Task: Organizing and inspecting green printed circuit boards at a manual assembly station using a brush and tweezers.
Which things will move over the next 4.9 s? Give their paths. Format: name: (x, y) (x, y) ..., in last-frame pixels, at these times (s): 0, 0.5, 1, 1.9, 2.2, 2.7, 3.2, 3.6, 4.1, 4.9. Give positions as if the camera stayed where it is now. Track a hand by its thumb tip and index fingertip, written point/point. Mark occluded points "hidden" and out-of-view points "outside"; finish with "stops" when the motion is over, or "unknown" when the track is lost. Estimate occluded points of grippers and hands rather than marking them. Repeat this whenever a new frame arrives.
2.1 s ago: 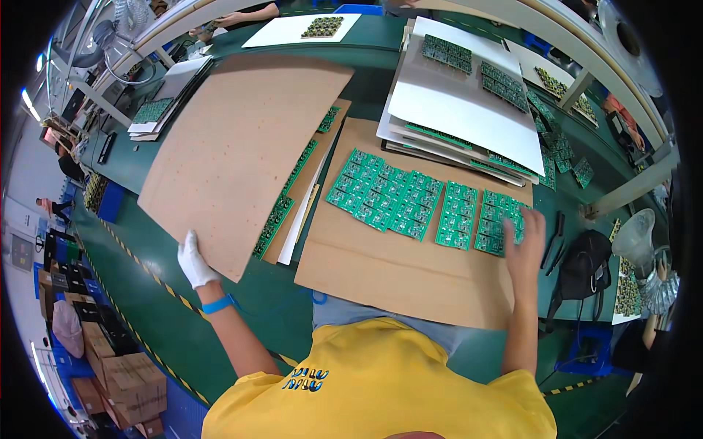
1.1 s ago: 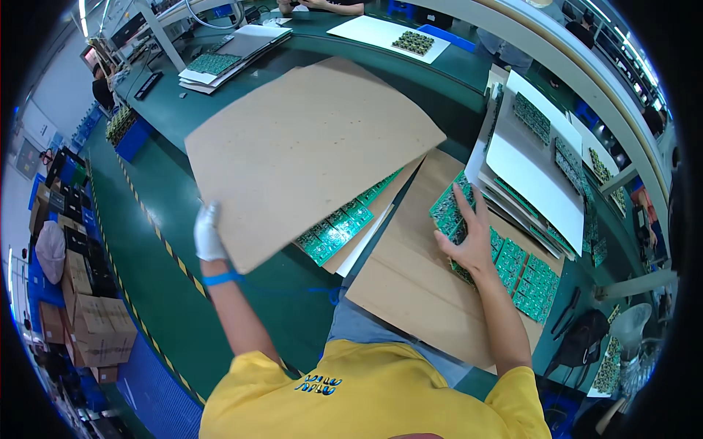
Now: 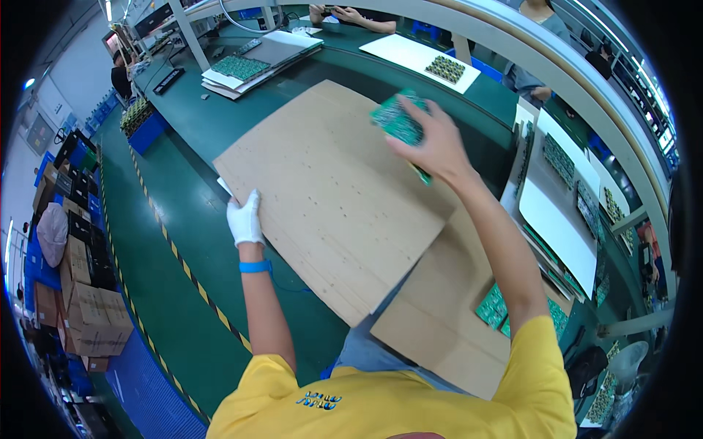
speckled brown cardboard sheet: (335, 195) (348, 197) (352, 192) stops
pair of green circuit boards: (401, 123) (326, 99) stops
pair of green circuit boards: (505, 311) (505, 311) (505, 311) (491, 303) (446, 173) (372, 125) stops
pair of green circuit boards: (554, 320) (554, 320) (548, 329) (551, 325) (551, 325) (551, 325) (551, 325) (542, 327) (526, 320) (414, 154)
left hand: (254, 189)/(247, 186) (257, 197)/(250, 193) (252, 203)/(242, 202) (286, 226)/(264, 213) (301, 239)/(270, 223) (301, 245)/(271, 229) (291, 243)/(266, 228) (286, 237)/(262, 223) (287, 239)/(265, 226) (285, 248)/(261, 234)
right hand: (390, 145)/(403, 99) (312, 104)/(330, 74) (518, 338)/(544, 303) (482, 329)/(492, 286) (441, 194)/(455, 154) (350, 150)/(369, 114) (471, 309)/(486, 277) (520, 359)/(548, 311) (510, 349)/(533, 302) (401, 197)/(427, 143)

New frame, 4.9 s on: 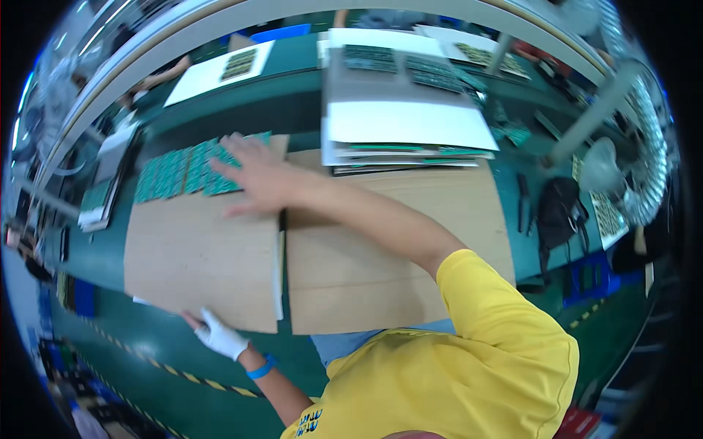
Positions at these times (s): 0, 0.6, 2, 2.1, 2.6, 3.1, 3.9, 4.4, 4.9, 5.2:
pair of green circuit boards: (234, 164) (247, 158) stops
green circuit board: hidden hidden (487, 136) (494, 132) (303, 208) (140, 232) (137, 225) stops
green circuit board: hidden (502, 123) (519, 128) (520, 129) (510, 125) (179, 231) (155, 222) stops
left hand: (203, 309)/(184, 311) (381, 283)/(380, 262) (497, 146)/(493, 154) (501, 151)/(496, 154) (274, 249)/(268, 243) (133, 244)/(132, 246) (110, 267)/(115, 266) (332, 291)/(333, 283) (407, 270)/(414, 260) (443, 267)/(451, 256)
right hand: (234, 211)/(225, 153) (479, 150)/(490, 127) (513, 134)/(531, 131) (512, 130)/(523, 132) (524, 133)/(514, 129) (188, 222)/(198, 227) (314, 194)/(309, 187) (470, 121)/(490, 110) (479, 126)/(489, 120) (488, 120)/(496, 116)

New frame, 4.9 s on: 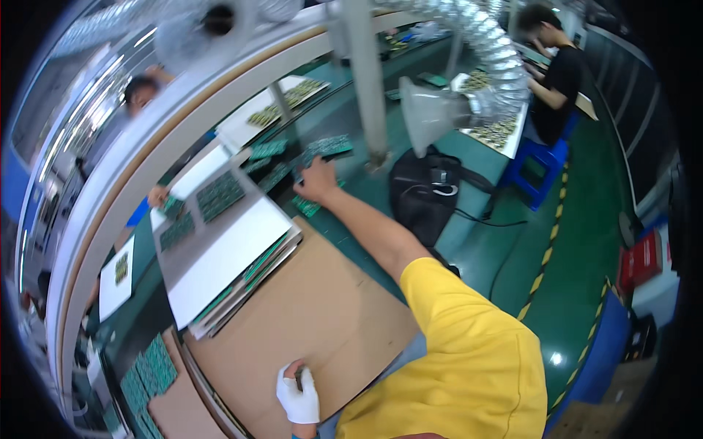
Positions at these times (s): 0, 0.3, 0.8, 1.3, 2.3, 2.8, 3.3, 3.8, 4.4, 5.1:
green circuit board: (304, 167) (301, 159) (328, 157) (283, 299) (160, 418) stops
green circuit board: (311, 202) (311, 202) (319, 187) (350, 371) (289, 372) (184, 420) (170, 422) (167, 417) stops
green circuit board: hidden hidden hidden hidden hidden hidden hidden (259, 203) (285, 186) (271, 363)
green circuit board: hidden hidden hidden hidden hidden hidden hidden (288, 188) (330, 165) (285, 298)
left hand: (306, 371)/(303, 362) (323, 355)/(322, 345) (316, 341)/(316, 330) (295, 321)/(307, 301) (178, 421)/(158, 426) (178, 426)/(166, 428) (174, 432)/(166, 434) (186, 434)/(176, 431) (316, 392)/(300, 380) (297, 378)/(247, 354)
right hand: (297, 188)/(303, 172) (296, 178)/(304, 163) (301, 160)/(310, 149) (318, 349)/(295, 318) (322, 384)/(274, 359) (204, 435)/(167, 409) (208, 437)/(182, 420) (289, 263)/(285, 253) (294, 195)/(293, 170) (313, 339)/(269, 322)

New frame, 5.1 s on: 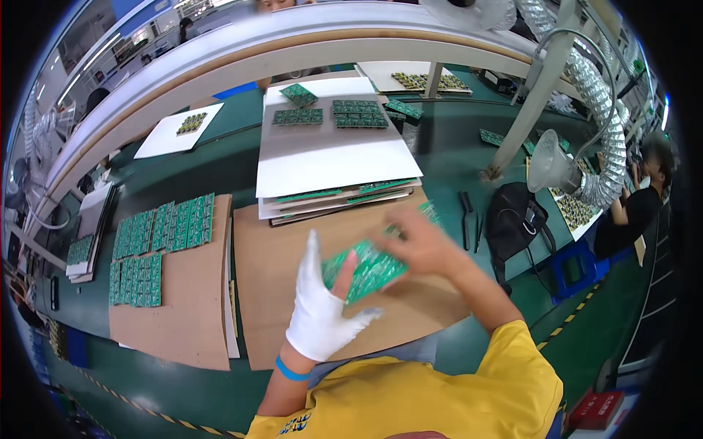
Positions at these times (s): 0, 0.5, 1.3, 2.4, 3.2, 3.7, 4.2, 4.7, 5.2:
green circuit board: (362, 272) (240, 298) (171, 279) stops
green circuit board: (415, 221) (323, 252) (210, 287) (192, 275) stops
green circuit board: (493, 138) (493, 138) (493, 138) (470, 142) (355, 286) (357, 289) (358, 280) stops
left hand: (364, 302)/(343, 252) (258, 321)/(223, 287) (191, 315)/(181, 305) (336, 315)/(327, 288) (351, 327)/(323, 294) (368, 330)/(360, 285) (366, 323)/(360, 275) (374, 321)/(362, 282) (375, 321)/(358, 276)
right hand: (386, 275)/(368, 237) (321, 316)/(282, 279) (222, 313)/(202, 272) (458, 136)/(490, 135) (386, 218)/(399, 216) (382, 127)/(384, 110) (391, 130)/(398, 114) (387, 132)/(397, 114) (388, 143)/(394, 122)

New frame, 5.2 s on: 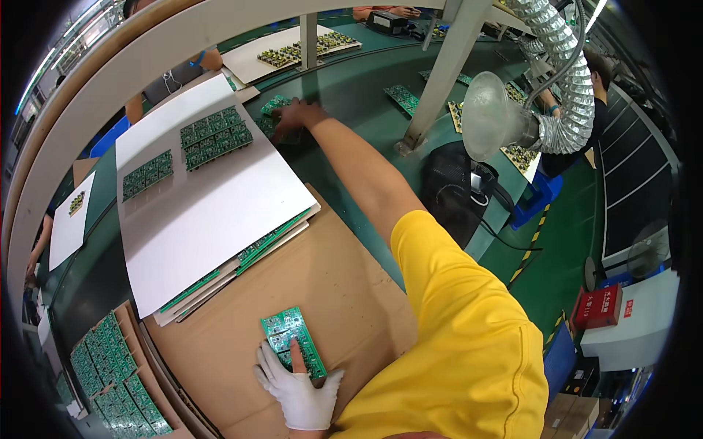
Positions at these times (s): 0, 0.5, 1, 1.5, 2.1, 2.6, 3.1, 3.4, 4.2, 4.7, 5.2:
green circuit board: (293, 345) (304, 349) (284, 380) outside outside outside stops
green circuit board: (277, 110) (305, 110) (322, 130) (348, 162) (341, 230) (228, 400) outside outside outside outside outside
green circuit board: (275, 124) (308, 126) (331, 141) (366, 166) (370, 250) (260, 390) outside outside outside outside (286, 325)
left hand: (335, 376)/(293, 343) (324, 379)/(289, 347) (305, 399)/(256, 382) outside outside outside outside outside outside outside outside
right hand: (272, 146)/(274, 115) (296, 137)/(309, 101) (306, 127)/(320, 113) (372, 182)/(367, 167) (361, 272)/(358, 234) (268, 426)/(245, 387) outside/(180, 437) outside outside outside (358, 242)/(372, 221)

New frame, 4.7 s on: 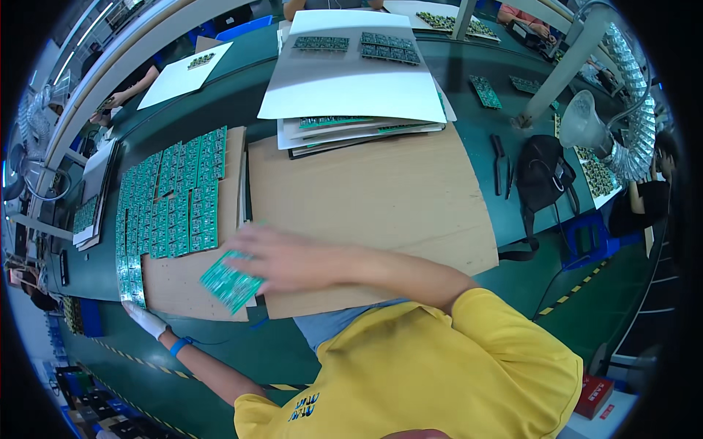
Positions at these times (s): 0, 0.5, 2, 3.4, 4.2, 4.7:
green circuit board: (233, 280) (379, 208) (369, 244) (359, 230) stops
black brush: (499, 162) (499, 162) (385, 258) (410, 204) (410, 195) (410, 195)
tweezers: (510, 178) (510, 178) (510, 178) (430, 203) (409, 209) (409, 208)
left hand: (125, 300)/(121, 292) (262, 285)/(238, 274) (380, 267)/(352, 227) (322, 215)/(338, 198) stops
right hand: (264, 294)/(229, 263) (469, 164)/(483, 154) (422, 258)/(406, 240) (429, 213)/(436, 201) (420, 214)/(415, 198) (417, 217)/(412, 205)

